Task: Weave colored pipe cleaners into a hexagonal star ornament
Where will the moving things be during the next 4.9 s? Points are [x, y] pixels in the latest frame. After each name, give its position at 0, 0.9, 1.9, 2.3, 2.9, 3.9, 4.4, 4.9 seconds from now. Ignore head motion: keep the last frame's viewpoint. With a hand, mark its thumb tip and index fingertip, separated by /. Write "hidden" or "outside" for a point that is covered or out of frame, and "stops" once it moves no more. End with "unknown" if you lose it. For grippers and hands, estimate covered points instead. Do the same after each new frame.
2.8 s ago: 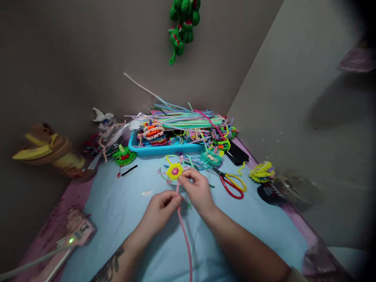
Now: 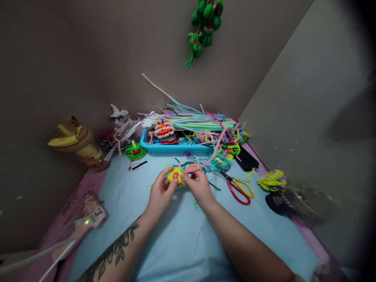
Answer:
yellow and pink hexagonal pipe cleaner ornament: [175, 176] [179, 176] [174, 178] [172, 178] [166, 175] [170, 178] [168, 177] [139, 165]
long pink pipe cleaner: [211, 157] [208, 158] [205, 162] [205, 166] [212, 186] [200, 178] [191, 160] [168, 187]
left hand: [180, 180]/[174, 169] [183, 187]/[171, 167] [180, 183]/[169, 169] [177, 183]/[168, 169] [168, 181]/[161, 163] [171, 184]/[165, 167] [172, 181]/[164, 166] [147, 167]/[136, 161]
right hand: [182, 174]/[183, 176] [187, 175]/[187, 178] [185, 176]/[184, 180] [207, 165]/[202, 160] [203, 169]/[203, 168] [186, 181]/[192, 179] [185, 179]/[190, 176] [177, 223]/[173, 212]

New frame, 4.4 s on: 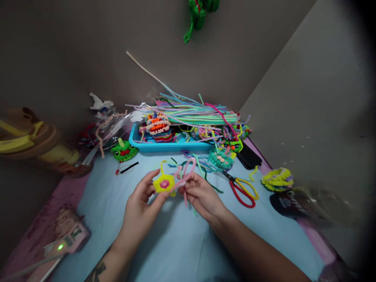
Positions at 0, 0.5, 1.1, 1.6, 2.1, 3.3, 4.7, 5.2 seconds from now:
yellow and pink hexagonal pipe cleaner ornament: [164, 184] [125, 172] [163, 183] [171, 188] [173, 190] [161, 182] [170, 190] [172, 193]
long pink pipe cleaner: [191, 162] [164, 197] [173, 201] [182, 192] [184, 192] [171, 233] [205, 228] [182, 153]
left hand: [168, 191]/[159, 171] [136, 175]/[123, 166] [170, 189]/[162, 178] [177, 195]/[169, 183] [178, 198]/[171, 185] [170, 189]/[164, 178] [177, 196]/[175, 186] [177, 200]/[178, 188]
right hand: [184, 186]/[189, 181] [177, 244]/[171, 228] [187, 187]/[185, 186] [184, 189]/[182, 190] [183, 187]/[184, 190] [181, 188]/[175, 188] [179, 191]/[178, 191] [178, 195]/[184, 195]

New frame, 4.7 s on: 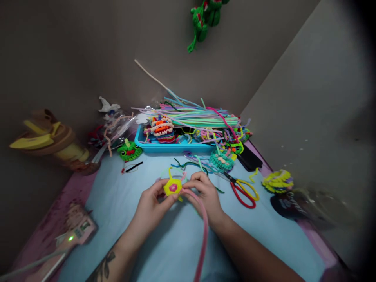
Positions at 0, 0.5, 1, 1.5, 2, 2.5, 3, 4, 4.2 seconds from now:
yellow and pink hexagonal pipe cleaner ornament: [173, 187] [175, 190] [179, 192] [182, 181] [176, 185] [175, 181] [172, 182] [164, 177] [165, 179]
long pink pipe cleaner: [206, 224] [185, 153] [187, 150] [200, 147] [208, 154] [203, 152] [199, 155] [201, 180] [210, 193]
left hand: [179, 193]/[178, 184] [179, 197]/[181, 186] [179, 199]/[177, 181] [179, 193]/[179, 191] [179, 190]/[179, 197] [182, 190]/[178, 186] [180, 189]/[168, 183] [171, 184]/[160, 178] [173, 186]/[163, 180]
right hand: [182, 189]/[181, 188] [181, 192]/[186, 193] [186, 188]/[189, 193] [190, 179]/[191, 185] [187, 183]/[188, 185] [185, 181]/[185, 185] [180, 183]/[182, 186] [214, 165]/[210, 161] [208, 172]/[210, 169]

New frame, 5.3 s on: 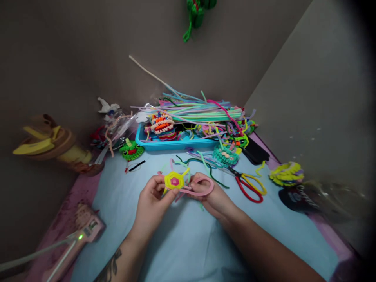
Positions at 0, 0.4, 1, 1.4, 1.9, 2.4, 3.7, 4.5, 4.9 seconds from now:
yellow and pink hexagonal pipe cleaner ornament: [175, 181] [165, 176] [151, 170] [171, 179] [175, 182] [178, 184] [169, 177] [175, 182] [177, 183]
long pink pipe cleaner: [207, 188] [188, 167] [167, 170] [184, 184] [186, 187] [188, 189] [167, 232] [197, 155] [188, 157]
left hand: [179, 189]/[171, 183] [171, 182]/[162, 177] [159, 175]/[150, 171] [178, 186]/[169, 183] [183, 189]/[170, 185] [184, 192]/[172, 188] [177, 184]/[168, 179] [182, 190]/[170, 184] [183, 192]/[173, 187]
right hand: [189, 184]/[196, 186] [184, 190]/[190, 182] [186, 192]/[184, 188] [192, 184]/[188, 185] [190, 186]/[187, 185] [187, 186]/[186, 187] [182, 198]/[174, 202] [182, 188]/[185, 189] [183, 189]/[188, 191]

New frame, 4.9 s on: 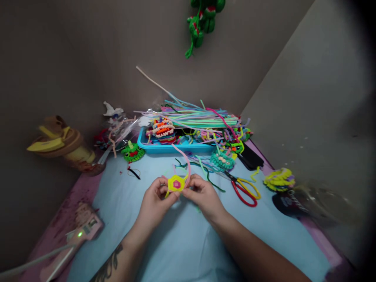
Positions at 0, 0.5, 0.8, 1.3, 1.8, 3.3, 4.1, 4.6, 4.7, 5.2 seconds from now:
yellow and pink hexagonal pipe cleaner ornament: [176, 184] [179, 187] [181, 189] [183, 184] [179, 186] [177, 124] [180, 125] [178, 116] stops
long pink pipe cleaner: [187, 160] [192, 162] [190, 162] [191, 157] [193, 158] [193, 128] [195, 129] [182, 133] [181, 132] [189, 111]
left hand: [181, 192]/[172, 188] [184, 197]/[175, 189] [183, 197]/[177, 188] [184, 195]/[182, 194] [180, 193]/[180, 196] [182, 128]/[180, 137] [180, 136]/[179, 137] [182, 124]/[181, 129] [182, 123]/[181, 129] [182, 123]/[183, 131]
right hand: [182, 190]/[186, 192] [189, 184]/[191, 184] [187, 184]/[191, 189] [192, 180]/[190, 186] [187, 185]/[186, 190] [206, 123]/[200, 125] [206, 119]/[206, 121] [195, 127]/[190, 127] [193, 129]/[188, 123] [200, 129]/[190, 129]

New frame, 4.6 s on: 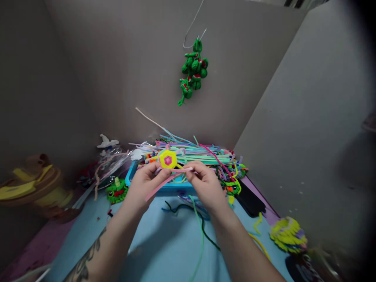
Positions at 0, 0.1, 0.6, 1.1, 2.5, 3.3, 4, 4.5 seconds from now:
yellow and pink hexagonal pipe cleaner ornament: [168, 160] [167, 159] [167, 161] [156, 160] [178, 169] [160, 158] [155, 158] [173, 165]
long pink pipe cleaner: [172, 177] [171, 176] [180, 155] [171, 151] [184, 190] [174, 187] [171, 180] [168, 168]
left hand: [172, 170]/[171, 172] [172, 168]/[171, 172] [172, 168]/[174, 174] [161, 161]/[161, 163] [182, 178]/[181, 179] [169, 165]/[170, 168] [161, 164]/[160, 169] [179, 173]/[178, 177]
right hand: [186, 172]/[180, 171] [184, 173]/[179, 165] [192, 173]/[181, 173] [181, 180]/[169, 179] [189, 171]/[186, 171] [191, 175]/[179, 174] [185, 201]/[176, 198] [182, 171]/[180, 168]

